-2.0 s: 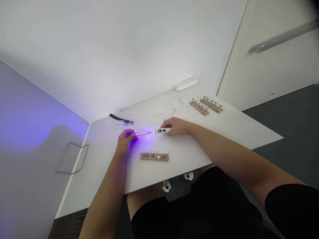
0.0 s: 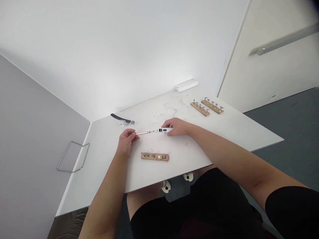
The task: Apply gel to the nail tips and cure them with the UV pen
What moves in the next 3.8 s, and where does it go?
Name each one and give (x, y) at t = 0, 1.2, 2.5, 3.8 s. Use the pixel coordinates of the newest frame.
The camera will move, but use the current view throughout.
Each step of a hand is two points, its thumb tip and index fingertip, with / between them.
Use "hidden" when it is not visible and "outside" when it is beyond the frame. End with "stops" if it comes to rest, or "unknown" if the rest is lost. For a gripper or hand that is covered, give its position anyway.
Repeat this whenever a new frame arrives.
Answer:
white UV curing pen: (164, 130) (164, 130) (162, 133) (150, 142)
right hand: (169, 134)/(162, 130) (169, 135)/(162, 130) (165, 136)/(162, 129) (145, 131)/(144, 128)

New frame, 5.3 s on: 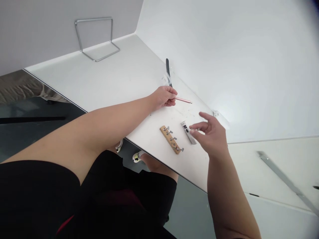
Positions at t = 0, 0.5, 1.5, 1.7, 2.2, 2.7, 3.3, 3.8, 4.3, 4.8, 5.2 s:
nail tip on small metal stand: (192, 130) (178, 145) (174, 140) (175, 139) (176, 144) stops
nail tip on small metal stand: (180, 149) (180, 149) (180, 149) (180, 149) (180, 149) (179, 149) (180, 147) (190, 143) (198, 110) stops
right hand: (192, 130)/(199, 113) (182, 144)/(178, 128) (178, 145)/(173, 130) (178, 145)/(173, 131) (185, 155)/(194, 136) (179, 150)/(187, 141) (179, 146)/(187, 139) (187, 140)/(196, 137) (202, 108)/(208, 108) (198, 107)/(206, 105) (191, 133)/(197, 128)

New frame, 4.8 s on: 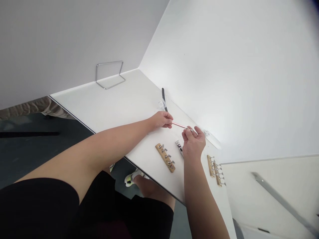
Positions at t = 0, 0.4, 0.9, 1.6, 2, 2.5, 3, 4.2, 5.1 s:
white UV curing pen: (180, 149) (180, 149) (190, 148) (194, 152) (194, 153) (195, 154) stops
rose-gold holder stick: (178, 125) (177, 126) (176, 125) (176, 129) stops
nail tip on small metal stand: (189, 129) (189, 131) (188, 131) (185, 136) (184, 138) (182, 139) stops
right hand: (188, 130)/(195, 128) (184, 153)/(189, 149) (188, 150)/(187, 147) (192, 152)/(189, 151) (198, 151)/(190, 152) (201, 151)/(191, 153) stops

